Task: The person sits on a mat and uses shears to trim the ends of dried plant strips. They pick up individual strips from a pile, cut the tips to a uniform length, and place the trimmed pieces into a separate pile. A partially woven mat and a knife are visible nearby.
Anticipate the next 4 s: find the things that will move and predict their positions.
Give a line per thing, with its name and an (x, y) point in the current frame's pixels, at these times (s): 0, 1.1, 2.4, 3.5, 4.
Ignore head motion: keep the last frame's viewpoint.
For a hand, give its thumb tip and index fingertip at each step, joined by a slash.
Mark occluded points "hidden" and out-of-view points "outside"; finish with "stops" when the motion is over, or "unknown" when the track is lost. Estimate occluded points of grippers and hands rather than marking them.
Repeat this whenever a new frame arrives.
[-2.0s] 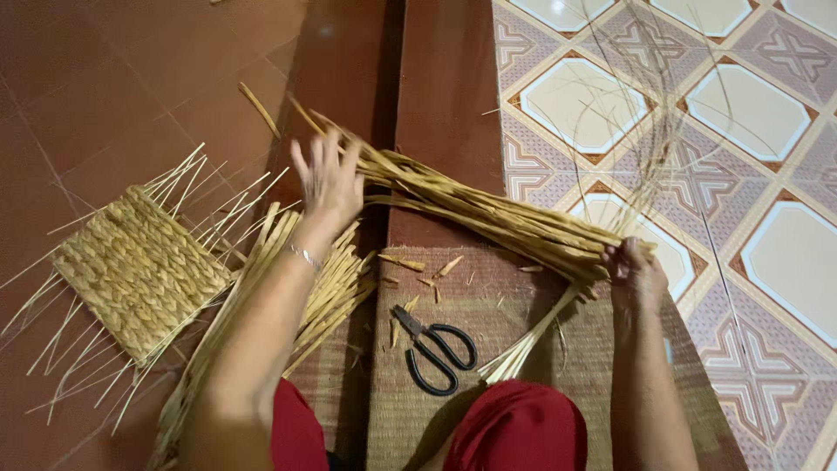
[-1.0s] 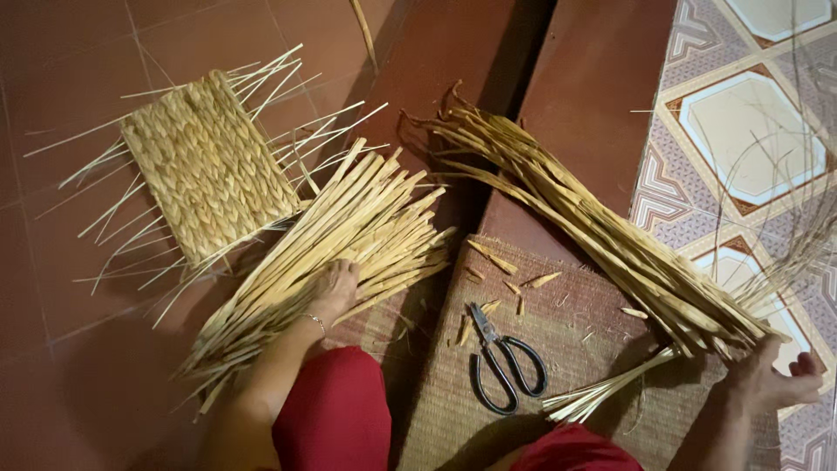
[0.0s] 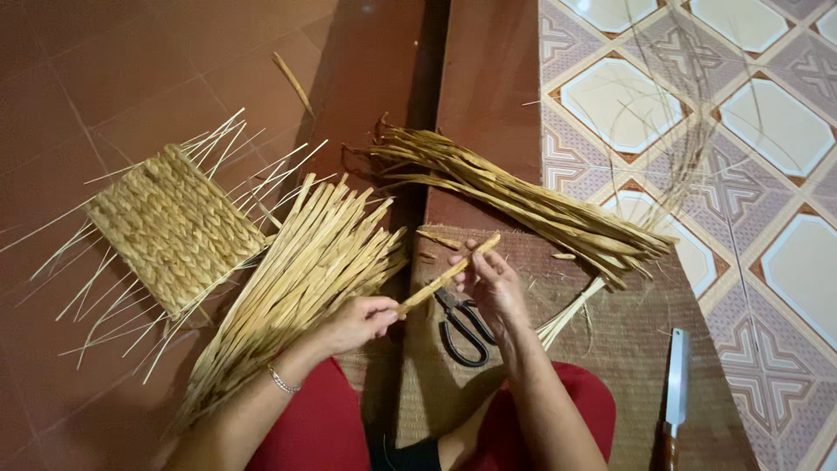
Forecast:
black-handled shears: (459, 322) (459, 322) (456, 316) (446, 315) (447, 300)
small bunch of dried plant strips: (425, 290) (431, 310) (407, 292) (414, 299) (403, 294)
left hand: (396, 317)/(399, 325) (430, 284)/(436, 277) (410, 279)/(405, 263) (412, 277)/(412, 276) (401, 268)/(400, 271)
right hand: (478, 255)/(465, 249) (442, 296)/(442, 295) (459, 327)/(464, 309) (447, 312)/(456, 302) (444, 310)/(459, 294)

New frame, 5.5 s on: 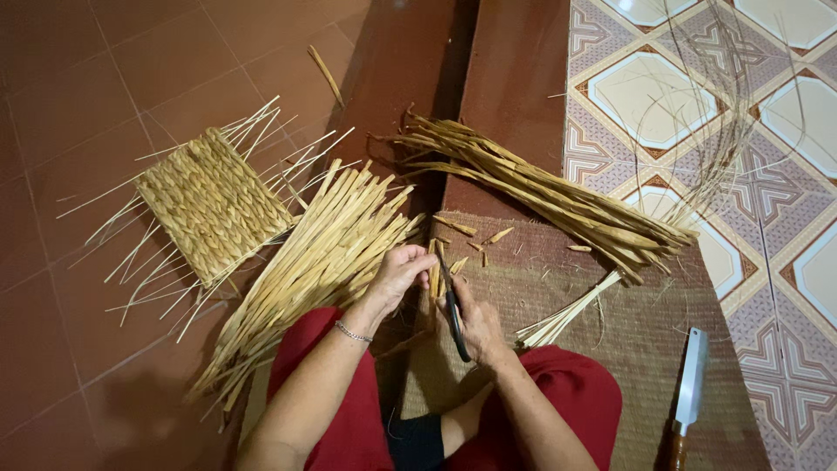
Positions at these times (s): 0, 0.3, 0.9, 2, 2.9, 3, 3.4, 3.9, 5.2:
black-handled shears: (451, 306) (455, 305) (472, 292) (472, 296) stops
small bunch of dried plant strips: (433, 277) (434, 281) (367, 258) (394, 265) (437, 293) (435, 295) (408, 289) (375, 260) (427, 285)
left hand: (433, 260)/(434, 264) (438, 266)/(436, 274) (383, 242)/(375, 237) (407, 241)/(404, 242) (456, 277)/(460, 274) (453, 275)/(457, 271) (424, 270)/(421, 286) (389, 233)/(379, 230) (454, 277)/(445, 273)
right hand: (440, 302)/(450, 273) (444, 299)/(450, 274) (468, 304)/(479, 282) (472, 311)/(483, 285) (463, 283)/(465, 282) (466, 283)/(462, 278) (464, 284)/(468, 266) (463, 289)/(463, 282) (466, 286)/(462, 277)

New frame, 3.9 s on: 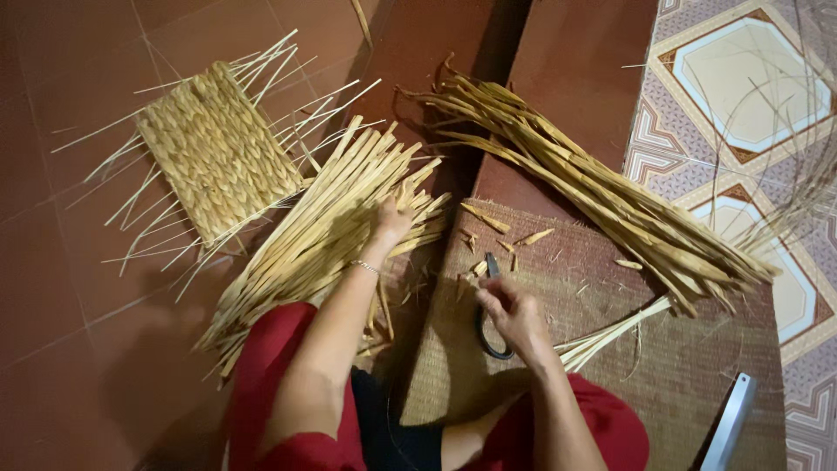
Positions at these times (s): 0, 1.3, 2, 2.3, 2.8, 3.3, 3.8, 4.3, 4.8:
small bunch of dried plant strips: (390, 235) (441, 283) (448, 294) (448, 295) (449, 306) (366, 228) (395, 235) (401, 233) (416, 298)
left hand: (408, 210)/(399, 203) (473, 280)/(463, 272) (480, 288)/(480, 287) (480, 286)/(483, 283) (481, 297)/(476, 309) (390, 206)/(379, 206) (405, 230)/(403, 221) (416, 235)/(409, 223) (458, 282)/(451, 288)
right hand: (481, 294)/(482, 284) (484, 291)/(482, 279) (499, 288)/(495, 283) (506, 287)/(500, 282) (499, 290)/(497, 282) (499, 287)/(495, 279) (491, 300)/(488, 290) (488, 297)/(487, 290) (444, 310)/(454, 275)

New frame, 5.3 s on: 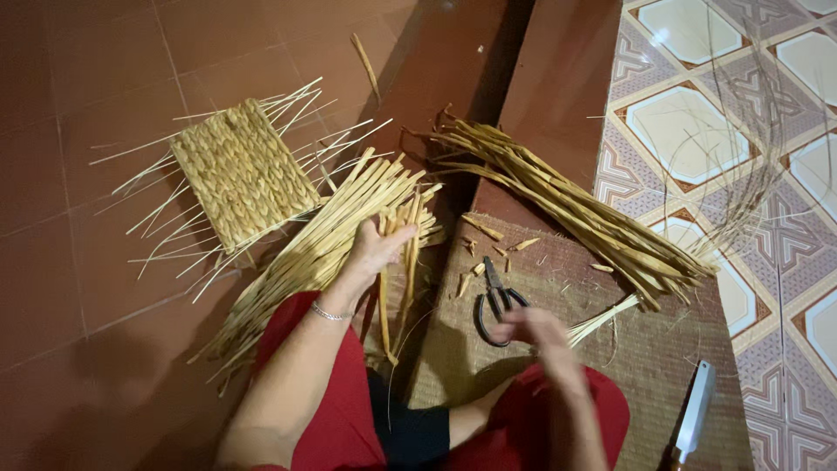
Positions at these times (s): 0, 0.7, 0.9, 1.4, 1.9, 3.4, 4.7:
black-handled shears: (498, 302) (498, 302) (498, 302) (498, 302) (498, 302) (461, 316) (474, 317)
small bunch of dried plant strips: (395, 262) (436, 295) (436, 294) (447, 300) (430, 281) (432, 277) (437, 290)
left hand: (418, 229)/(399, 231) (468, 286)/(461, 285) (470, 289)/(467, 275) (467, 279)/(466, 284) (446, 260)/(442, 266) (445, 262)/(441, 264) (462, 273)/(452, 275)
right hand: (534, 313)/(509, 321) (502, 289)/(505, 272) (489, 283)/(488, 278) (489, 285)/(488, 279) (497, 295)/(497, 294) (445, 326)/(474, 277) (471, 315)/(471, 287)

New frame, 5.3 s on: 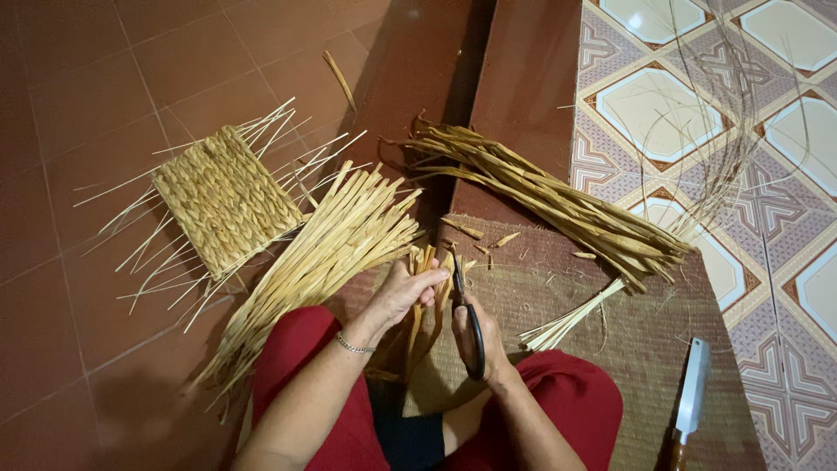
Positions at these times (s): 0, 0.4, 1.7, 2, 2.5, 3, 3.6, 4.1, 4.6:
black-handled shears: (466, 318) (468, 315) (472, 316) (488, 306) (477, 303) (475, 285) (478, 278) (494, 287) (494, 287)
small bunch of dried plant strips: (424, 290) (421, 289) (423, 292) (387, 275) (348, 272) (366, 278) (409, 273) (439, 292) (431, 270)
left hand: (445, 274)/(435, 274) (438, 268)/(428, 270) (441, 279)/(437, 283) (397, 246)/(401, 252) (364, 221)/(363, 227) (370, 252)/(372, 251) (434, 270)/(424, 261) (454, 306)/(447, 301) (433, 265)/(438, 258)
right hand: (460, 307)/(455, 292) (466, 305)/(448, 290) (470, 301)/(455, 296) (479, 297)/(475, 298) (475, 323)/(486, 295) (490, 330)/(494, 286) (479, 290)/(486, 275) (525, 271)/(524, 273) (490, 277)/(485, 257)

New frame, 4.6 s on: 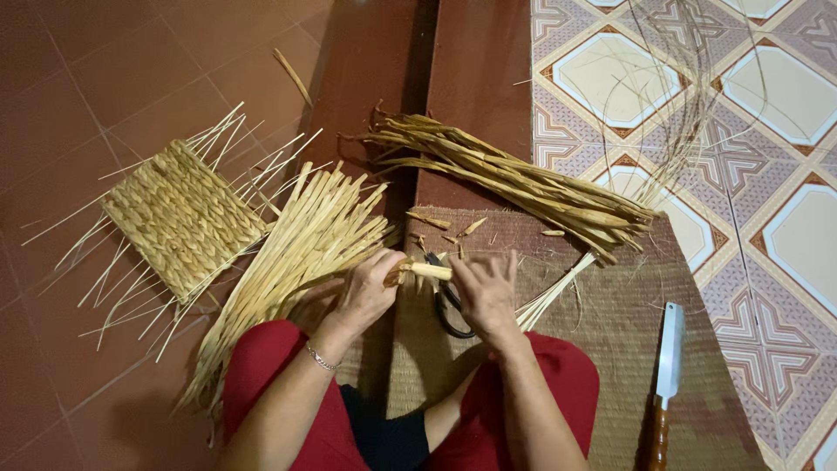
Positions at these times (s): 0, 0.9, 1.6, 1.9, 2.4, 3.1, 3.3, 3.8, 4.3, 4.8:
small bunch of dried plant strips: (399, 273) (384, 277) (401, 294) (415, 296) (420, 288) (400, 277) (405, 282) (406, 276) (411, 282) (402, 276)
left hand: (401, 268)/(406, 261) (405, 271)/(401, 257) (428, 294)/(422, 284) (433, 298)/(429, 300) (433, 285)/(427, 288) (409, 291)/(405, 292) (410, 291)/(409, 287) (403, 268)/(412, 260) (411, 288)/(415, 281) (410, 271)/(413, 264)
right hand: (460, 275)/(452, 255) (440, 290)/(435, 281) (449, 278)/(444, 277) (449, 288)/(440, 275) (443, 289)/(440, 286) (494, 260)/(498, 235) (462, 274)/(452, 256) (444, 291)/(438, 294) (458, 280)/(454, 277) (441, 285)/(438, 281)

